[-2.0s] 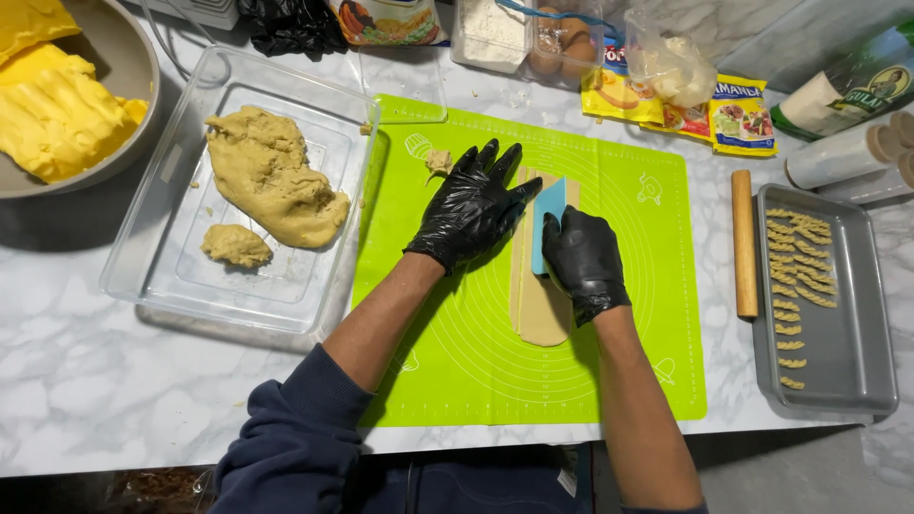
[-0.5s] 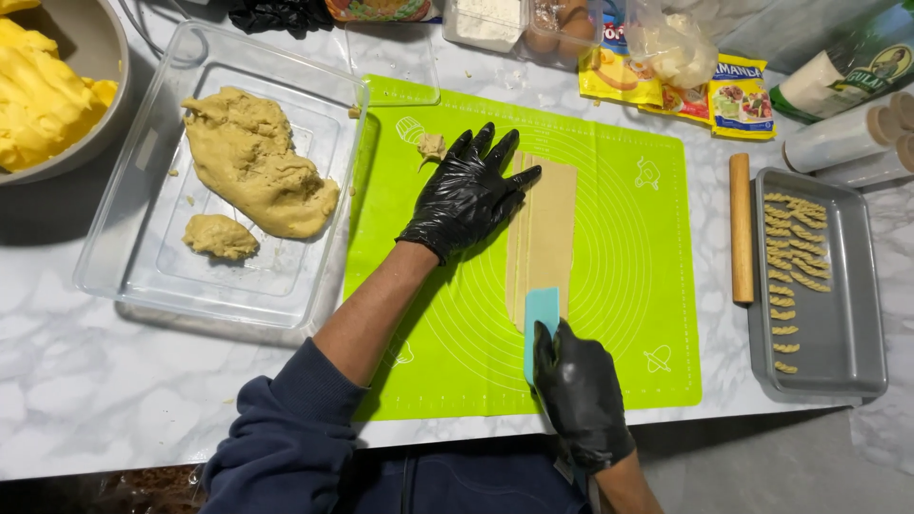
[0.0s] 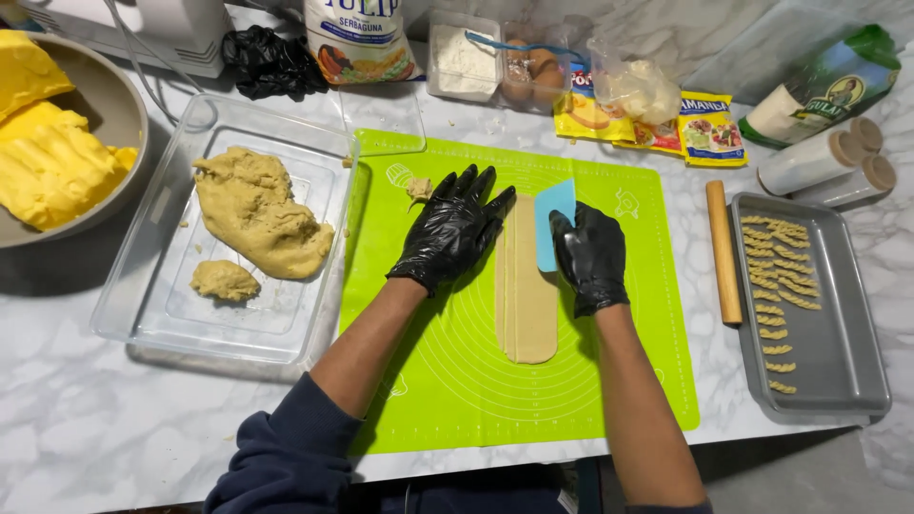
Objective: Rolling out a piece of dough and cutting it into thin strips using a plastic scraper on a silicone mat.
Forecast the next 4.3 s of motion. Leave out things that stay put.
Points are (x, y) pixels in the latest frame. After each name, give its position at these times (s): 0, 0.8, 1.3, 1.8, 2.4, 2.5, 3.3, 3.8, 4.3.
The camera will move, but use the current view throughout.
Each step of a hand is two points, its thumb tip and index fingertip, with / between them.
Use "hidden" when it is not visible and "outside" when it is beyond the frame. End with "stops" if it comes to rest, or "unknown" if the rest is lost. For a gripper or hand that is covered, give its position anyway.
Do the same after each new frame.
blue plastic dough scraper: (553, 221) (541, 212) (539, 209) (539, 233) (538, 262) (538, 252) (539, 323) (568, 242) (549, 208)
left hand: (498, 225)/(516, 192) (507, 225)/(521, 201) (506, 224)/(520, 202) (507, 224)/(522, 203) (509, 228)/(527, 207) (511, 222)/(529, 202) (510, 228)/(525, 207) (509, 230)/(527, 196) (509, 228)/(525, 195)
right hand: (549, 208)/(571, 218) (539, 195)/(555, 215) (539, 200)/(558, 212) (535, 227)/(558, 238) (534, 260)/(555, 277) (534, 257)/(553, 271) (531, 329)/(550, 341) (558, 230)/(585, 260) (542, 200)/(563, 220)

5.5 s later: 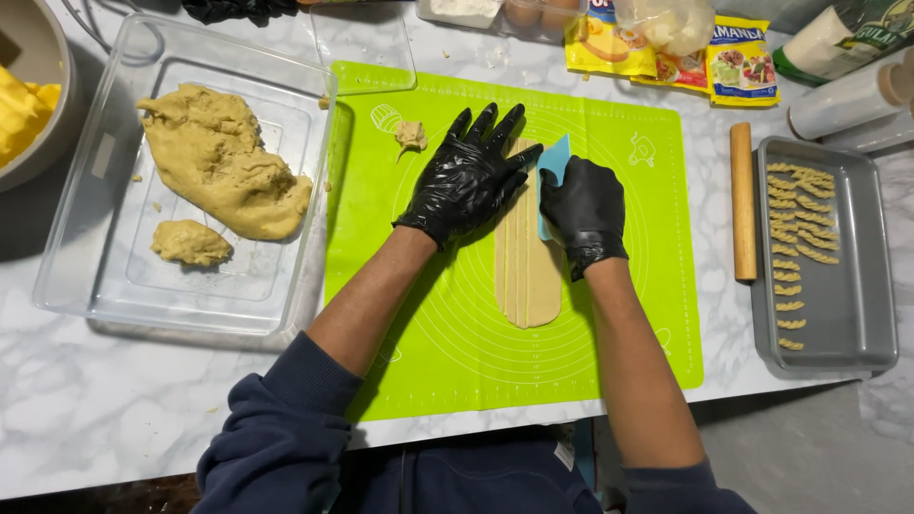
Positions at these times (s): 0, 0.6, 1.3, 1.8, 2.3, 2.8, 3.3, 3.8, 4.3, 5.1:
blue plastic dough scraper: (551, 178) (556, 219) (554, 262) (551, 295) (577, 177) (562, 156) (559, 159) (560, 195) (562, 229) (589, 295)
left hand: (523, 177)/(544, 148) (527, 184)/(547, 159) (529, 178)/(547, 156) (529, 180)/(547, 157) (524, 164)/(549, 135) (524, 164)/(547, 144) (530, 170)/(552, 144) (535, 171)/(564, 150) (536, 171)/(556, 151) (532, 173)/(552, 148)
right hand: (546, 176)/(569, 190) (543, 217)/(576, 235) (547, 256)/(565, 278) (541, 299)/(559, 311) (571, 166)/(594, 193) (558, 144)/(578, 169) (550, 163)/(575, 176) (558, 195)/(577, 214) (556, 230)/(577, 250) (574, 288)/(597, 321)

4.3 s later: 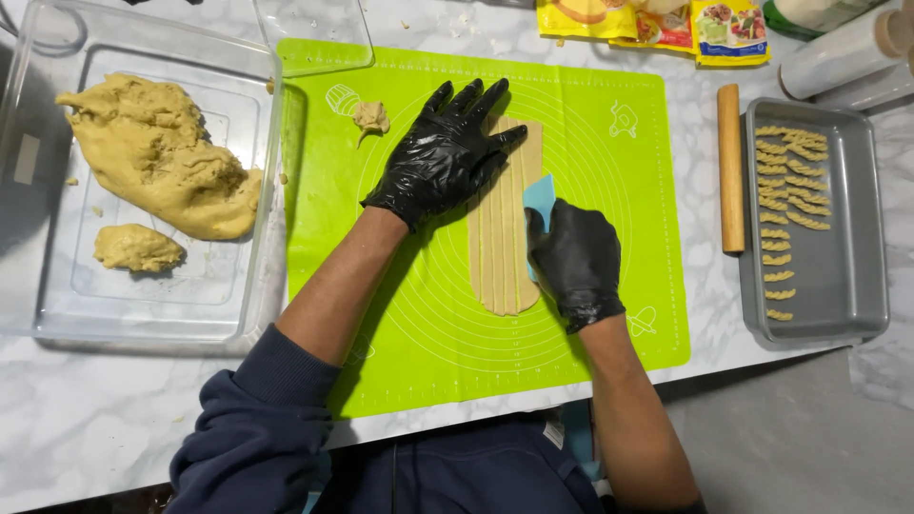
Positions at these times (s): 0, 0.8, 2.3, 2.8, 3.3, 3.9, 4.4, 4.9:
blue plastic dough scraper: (538, 210) (567, 279) (543, 169) (544, 209) (551, 246) (561, 282) (557, 283) (558, 263)
left hand: (505, 151)/(527, 128) (502, 153)/(522, 124) (508, 164)/(526, 129) (507, 162)/(527, 127) (509, 160)/(527, 127) (507, 158)/(527, 126) (505, 158)/(525, 123) (505, 145)/(527, 95)
right hand: (532, 212)/(555, 231) (551, 273)/(576, 305) (539, 183)/(563, 189) (537, 214)/(559, 233) (542, 246)/(562, 270) (550, 278)/(581, 315) (547, 275)/(579, 315) (546, 248)/(575, 289)

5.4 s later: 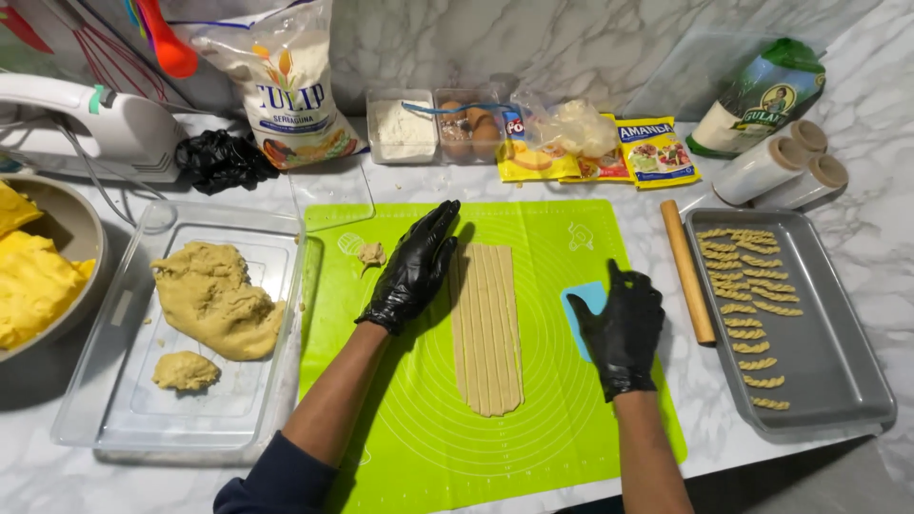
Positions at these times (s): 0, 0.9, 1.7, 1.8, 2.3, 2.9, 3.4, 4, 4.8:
blue plastic dough scraper: (583, 317) (599, 346) stops
short thin dough trimming: (516, 326) (547, 421) (424, 300) (395, 272) hidden hidden hidden hidden hidden
long thin dough strip: (458, 331) (458, 331) (458, 331) (458, 331) (458, 331) (458, 332) (461, 365) (431, 400) (379, 386)
left hand: (449, 243)/(457, 206) (445, 241)/(450, 204) (402, 294)/(405, 267) (380, 263)/(376, 236) (403, 296)/(374, 256) (430, 345)/(427, 312) (454, 389)/(433, 331) (423, 466)/(419, 442) (368, 469)/(354, 411)
right hand: (570, 294)/(612, 263) (584, 451)/(584, 444) (462, 285)/(466, 278) (410, 261)/(407, 253) (466, 255)/(451, 245) (453, 249)/(455, 245) (462, 331)/(464, 325) (440, 360)/(440, 350) (386, 308)/(386, 303)

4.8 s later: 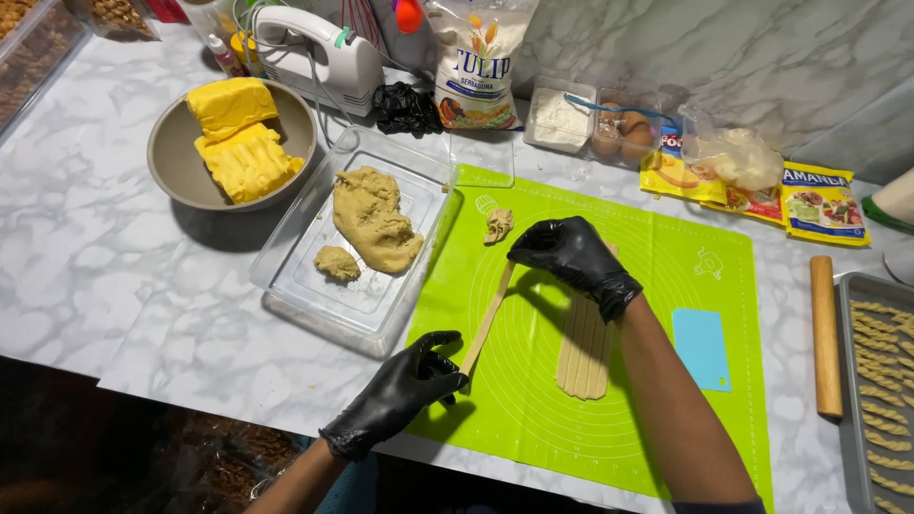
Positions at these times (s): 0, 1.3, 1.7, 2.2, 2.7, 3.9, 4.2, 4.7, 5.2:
long thin dough strip: (570, 330) (570, 330) (570, 330) (572, 318) (594, 330) (519, 314) (513, 319) (506, 327) (503, 333)
left hand: (466, 379)/(459, 335) (512, 415)/(513, 392) (532, 418)/(532, 386) (548, 378)/(540, 332) (585, 352)/(581, 327) (475, 385)/(488, 353) (488, 433)/(491, 394) (465, 409)/(466, 384) (449, 413)/(441, 373)
right hand: (513, 256)/(513, 253) (598, 235)/(596, 227) (585, 236)/(588, 228) (589, 238)/(583, 228) (620, 306)/(612, 290) (550, 262)/(552, 246) (538, 256)/(539, 244) (543, 259)/(536, 243) (535, 265)/(533, 248)

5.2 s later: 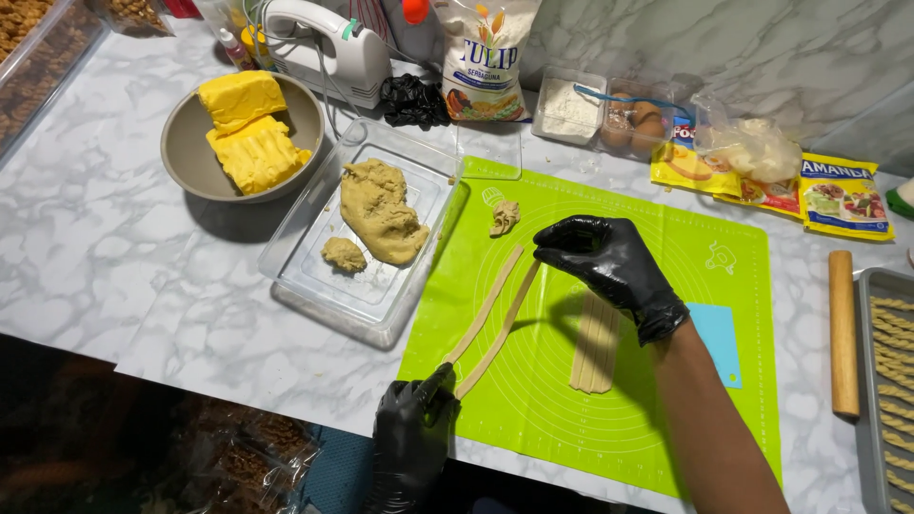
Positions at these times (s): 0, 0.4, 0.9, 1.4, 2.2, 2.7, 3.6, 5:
long thin dough strip: (583, 326) (583, 326) (583, 326) (583, 326) (583, 326) (610, 316) (605, 293) (603, 287)
left hand: (453, 405)/(445, 365) (460, 405)/(450, 364) (453, 394)/(439, 354) (447, 392)/(435, 360) (539, 404)/(538, 372) (592, 354)/(578, 296) (601, 309)/(591, 297) (603, 317)/(585, 296)
right hand: (539, 258)/(537, 240) (555, 251)/(556, 230) (538, 243)/(539, 229) (538, 238)/(538, 229) (601, 235)/(607, 230) (635, 290)/(629, 280) (599, 245)/(596, 226) (609, 230)/(602, 222)

